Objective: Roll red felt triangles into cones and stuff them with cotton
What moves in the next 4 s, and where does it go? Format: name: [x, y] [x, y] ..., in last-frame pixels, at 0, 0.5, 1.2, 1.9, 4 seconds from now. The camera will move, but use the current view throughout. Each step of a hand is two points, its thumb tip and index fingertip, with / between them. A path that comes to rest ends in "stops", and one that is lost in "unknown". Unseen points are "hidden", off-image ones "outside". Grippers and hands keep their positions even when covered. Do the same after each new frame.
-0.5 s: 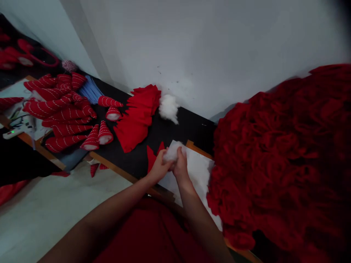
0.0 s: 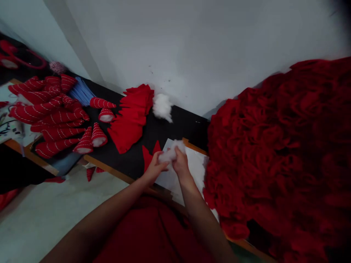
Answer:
red felt cone: [147, 159] [147, 159] [147, 159] [149, 159] [163, 149]
small white cotton tuft: [171, 153] [177, 150] [176, 153] [180, 175] hidden
left hand: [169, 164]/[164, 155] [171, 156]/[169, 152] [169, 161]/[167, 150] [160, 176]/[165, 168] [159, 136]/[159, 134]

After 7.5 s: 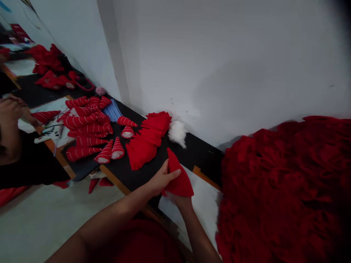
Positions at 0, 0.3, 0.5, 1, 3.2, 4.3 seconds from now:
red felt cone: [178, 178] [176, 174] [169, 169] [175, 179] [178, 184] [175, 183]
small white cotton tuft: hidden [170, 194] [169, 186] hidden hidden hidden
left hand: [180, 168]/[177, 160] [176, 161]/[174, 159] [169, 156]/[167, 156] [180, 169]/[175, 157] [183, 169]/[182, 159] [172, 159]/[179, 157]

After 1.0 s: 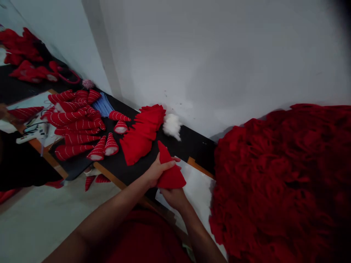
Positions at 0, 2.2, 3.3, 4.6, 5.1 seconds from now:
left hand: [175, 162]/[169, 150] [178, 161]/[177, 151] [167, 152]/[174, 149] [169, 152]/[177, 152] [163, 154]/[169, 156]
right hand: [160, 184]/[158, 175] [164, 183]/[163, 169] [162, 184]/[162, 168] [163, 176]/[162, 163] [162, 181]/[163, 169]

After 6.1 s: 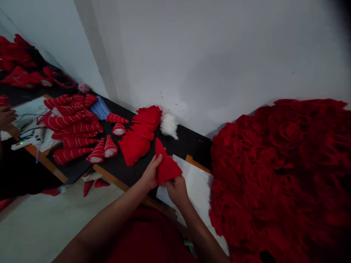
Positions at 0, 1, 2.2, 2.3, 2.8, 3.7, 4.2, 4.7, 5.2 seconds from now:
red felt cone: [167, 165] [176, 156] [157, 160] [152, 163] [159, 164] stops
large white cotton clump: [169, 125] [169, 125] [169, 125] [169, 125] [166, 121] [174, 131] [181, 130] stops
small white cotton tuft: hidden hidden hidden hidden hidden [185, 137] [195, 145] [188, 160] [194, 175]
left hand: [162, 154]/[165, 150] [170, 147]/[181, 150] [150, 149]/[159, 151] [147, 151]/[156, 154] [139, 162]/[141, 167] [172, 132]/[173, 130] [192, 153]/[192, 148] [190, 171]/[188, 161] [180, 179]/[184, 174]
right hand: [166, 178]/[163, 166] [180, 172]/[176, 164] [181, 175]/[177, 170] [175, 177]/[172, 173] [165, 137]/[165, 126] [184, 137]/[186, 133] [197, 145]/[196, 142] [195, 153]/[194, 151] [196, 168]/[195, 166]

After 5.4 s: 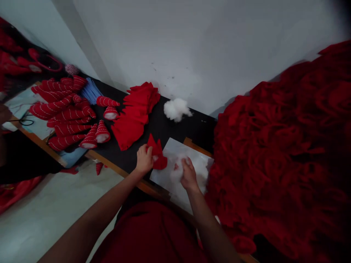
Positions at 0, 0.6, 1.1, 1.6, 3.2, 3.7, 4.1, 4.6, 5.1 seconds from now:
red felt cone: [153, 149] [155, 145] [156, 145] [158, 141] [165, 144] [167, 145] [169, 147] [165, 149] [161, 146]
small white cotton tuft: [179, 168] [164, 159] [174, 159] [174, 148] hidden hidden hidden hidden hidden
left hand: [151, 157]/[153, 149] [157, 153]/[162, 150] [155, 143]/[153, 130] [149, 127]/[157, 130] [160, 137]/[171, 130] [154, 131]/[167, 120] [167, 141]/[175, 135] [160, 136]/[165, 134] [161, 137]/[162, 133]
right hand: [183, 158]/[184, 156] [164, 158]/[165, 153] [175, 145]/[174, 146] [179, 152]/[177, 144] unknown

